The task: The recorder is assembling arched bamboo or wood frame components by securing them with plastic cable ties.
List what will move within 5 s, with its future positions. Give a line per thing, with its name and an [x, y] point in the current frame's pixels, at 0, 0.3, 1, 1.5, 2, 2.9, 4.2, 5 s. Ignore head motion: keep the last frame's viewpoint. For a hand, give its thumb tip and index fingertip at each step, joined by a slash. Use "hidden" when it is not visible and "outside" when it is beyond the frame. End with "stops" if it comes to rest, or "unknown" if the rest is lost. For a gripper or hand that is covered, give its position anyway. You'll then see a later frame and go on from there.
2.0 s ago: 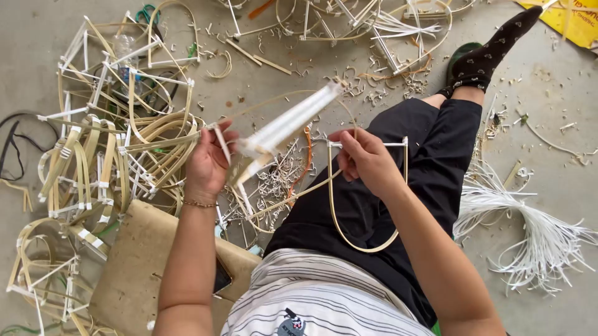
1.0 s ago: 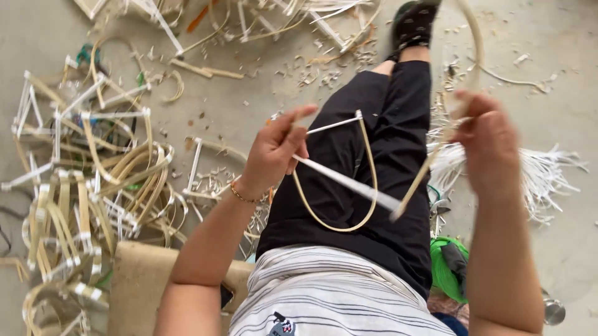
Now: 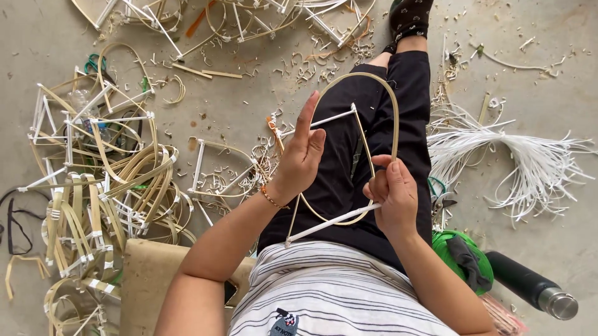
bamboo arch with white crossbar: [346, 154] [391, 144] [332, 134] [334, 133] [334, 133] [334, 128] [407, 105] [388, 129]
bamboo arch with white crossbar: [335, 166] [325, 165] [332, 132] [332, 136] [332, 136] [333, 130] [402, 108] [387, 130]
left hand: [324, 132]/[312, 94] [272, 138]/[288, 122] [284, 128]/[297, 124] [291, 140]/[294, 128] [299, 141]/[297, 127] [295, 138]/[297, 120] [349, 116]/[359, 100] [336, 125]/[345, 112]
right hand: [398, 163]/[376, 161] [456, 178]/[433, 174] [370, 163]/[372, 146] [372, 154]/[376, 136] [373, 155]/[375, 136] [368, 159]/[370, 140] [428, 155]/[435, 141] [412, 167]/[421, 161]

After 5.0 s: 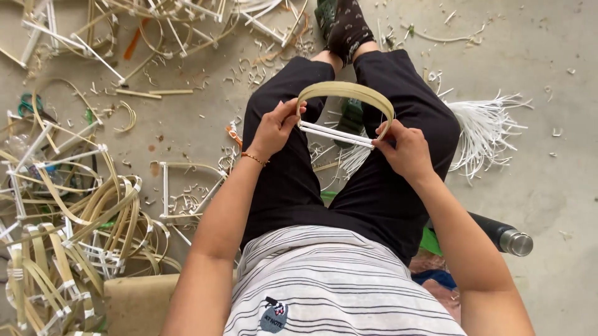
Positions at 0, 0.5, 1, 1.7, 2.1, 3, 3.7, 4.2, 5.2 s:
bamboo arch with white crossbar: [346, 110] [350, 115] [352, 114] [360, 123] [355, 118] [336, 114] [347, 120] [343, 111] [339, 109]
bamboo arch with white crossbar: [346, 115] [351, 116] [353, 115] [361, 123] [356, 120] [337, 123] [345, 132] [342, 124] [342, 121]
left hand: [297, 116]/[303, 102] [297, 123]/[302, 105] [295, 126]/[298, 106] [304, 131]/[307, 108] [300, 129]/[299, 108] [288, 131]/[289, 115] [298, 127]/[303, 113] [309, 107]/[320, 102] [322, 108]/[327, 87]
right hand: [375, 141]/[381, 133] [382, 151]/[391, 140] [384, 152]/[392, 140] [389, 158]/[397, 148] [385, 153]/[392, 143] [369, 144]/[374, 139] [373, 145]/[378, 135] [370, 103]/[358, 102] [352, 112]/[365, 105]

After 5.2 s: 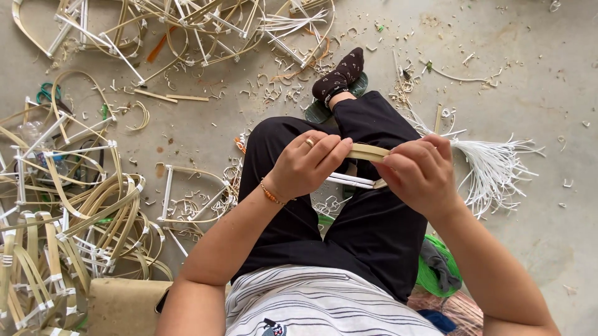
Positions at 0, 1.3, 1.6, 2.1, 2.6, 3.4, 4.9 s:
bamboo arch with white crossbar: [360, 161] [329, 179] [339, 161] stops
bamboo arch with white crossbar: [360, 166] [333, 185] [340, 168] stops
white plastic strip: hidden hidden [429, 190] [451, 189] [429, 191] [388, 125] [366, 124]
bundle of white plastic strips: [477, 161] [477, 161] [477, 161] [459, 175] [464, 181] [476, 192] [476, 192]
teal-handled scissors: hidden [460, 201] [460, 201] [460, 201] [460, 201] [429, 190] [468, 210]
left hand: [342, 155]/[350, 137] [318, 169]/[320, 146] [364, 195]/[372, 180] [415, 207]/[414, 219] [396, 134]/[408, 142] [364, 191]/[371, 194] [410, 193]/[414, 194]
right hand: [373, 161]/[388, 159] [410, 182]/[408, 186] [428, 191]/[424, 193] [480, 169]/[476, 171] [462, 164]/[455, 167] [398, 202]/[396, 195] [422, 206]/[431, 193]

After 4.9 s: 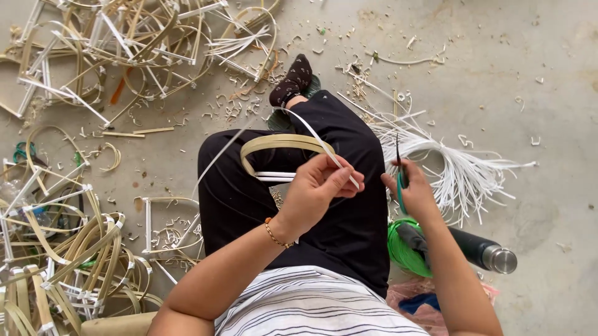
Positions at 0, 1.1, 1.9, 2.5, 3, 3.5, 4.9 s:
bamboo arch with white crossbar: [280, 154] [280, 154] [311, 172] [313, 172] [308, 174] [319, 179] [315, 185]
bamboo arch with white crossbar: [280, 160] [280, 160] [310, 177] [312, 177] [307, 179] [318, 185] [314, 189]
white plastic strip: [290, 114] [351, 71] [337, 126] [353, 162] [351, 153] [308, 139] [316, 160]
teal-handled scissors: [400, 175] hidden hidden hidden hidden [361, 191] [361, 191]
left hand: [344, 170]/[350, 171] [228, 132]/[245, 129] [291, 180]/[294, 154] [296, 178]/[292, 165] [293, 180]/[298, 159] [298, 188]/[301, 167] [300, 197]/[305, 176]
right hand: [384, 185]/[392, 171] [547, 137]/[543, 146] [313, 141]/[307, 142] [309, 190]/[310, 198] [304, 186]/[303, 191] [308, 154]/[317, 158] [313, 140]/[317, 146]

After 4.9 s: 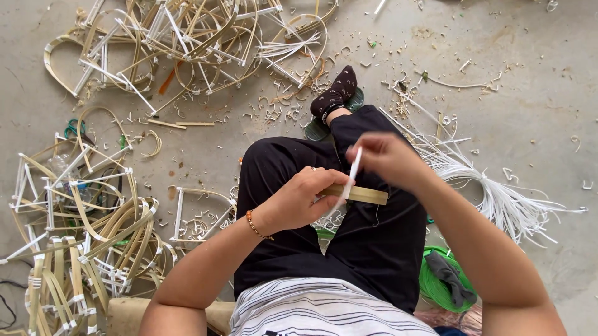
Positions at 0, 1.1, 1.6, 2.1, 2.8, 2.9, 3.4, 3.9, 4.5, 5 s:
bamboo arch with white crossbar: [353, 192] [354, 195] [349, 192] [352, 194] [345, 190] [347, 192] [343, 187] [331, 190] [340, 187] [348, 197]
bamboo arch with white crossbar: [353, 197] [354, 200] [349, 196] [352, 199] [345, 194] [347, 197] [343, 192] [331, 193] [340, 191] [348, 201]
white plastic strip: [355, 168] [337, 152] [398, 166] [355, 171] [364, 235] [401, 190] [334, 175] [343, 216] [345, 189] [342, 238]
left hand: [343, 203]/[351, 183] [343, 207]/[350, 186] [341, 199]/[346, 185] [343, 209]/[348, 188] [342, 200]/[344, 184] [343, 205]/[346, 188] [339, 197]/[345, 181] [337, 200]/[341, 184] [331, 195]/[339, 178] [333, 210]/[340, 196]
right hand: [355, 148]/[358, 154] [367, 135]/[372, 142] [347, 208]/[342, 213] [348, 164]/[351, 172] [347, 210]/[353, 204] [355, 183]/[360, 183] [362, 182]/[364, 180] [335, 182]/[336, 175] [342, 184]/[343, 179] [339, 233]/[340, 234]

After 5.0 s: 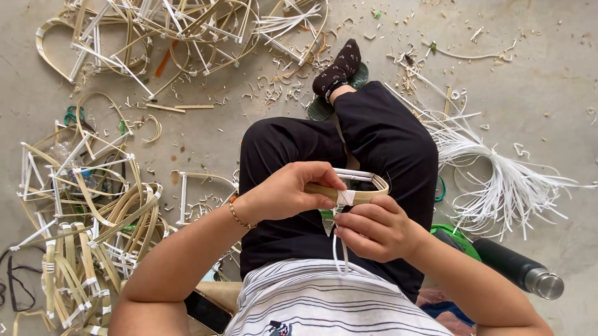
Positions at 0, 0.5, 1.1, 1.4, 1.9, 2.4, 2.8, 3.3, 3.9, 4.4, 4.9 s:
bamboo arch with white crossbar: [348, 189] [347, 187] [351, 189] [352, 188] [353, 180] [354, 180] [341, 178] [341, 181] [340, 180] [343, 168] [347, 168]
bamboo arch with white crossbar: [348, 194] [347, 192] [351, 195] [352, 194] [353, 185] [354, 184] [341, 182] [341, 185] [340, 184] [344, 171] [348, 172]
white plastic strip: [342, 233] [387, 237] [387, 151] [399, 128] [341, 206] [417, 161] [401, 201] [403, 148] [384, 129] [337, 132] [375, 243]
left hand: [332, 204]/[339, 190] [334, 203]/[341, 187] [345, 205]/[354, 179] [344, 204]/[359, 178] [344, 191]/[349, 176] [352, 195]/[356, 176] [353, 189]/[347, 170] [361, 198]/[343, 170] [361, 193]/[340, 166] [349, 167]/[330, 148] [343, 168]/[327, 150]
right hand: [338, 228]/[339, 230] [358, 224]/[362, 223] [370, 170]/[369, 173] [365, 166]/[363, 170] [356, 199]/[353, 199] [403, 158]/[407, 153] [483, 93]/[482, 83] [360, 160]/[362, 151] [353, 166]/[350, 156] [346, 183]/[347, 178] [410, 217]/[401, 208]

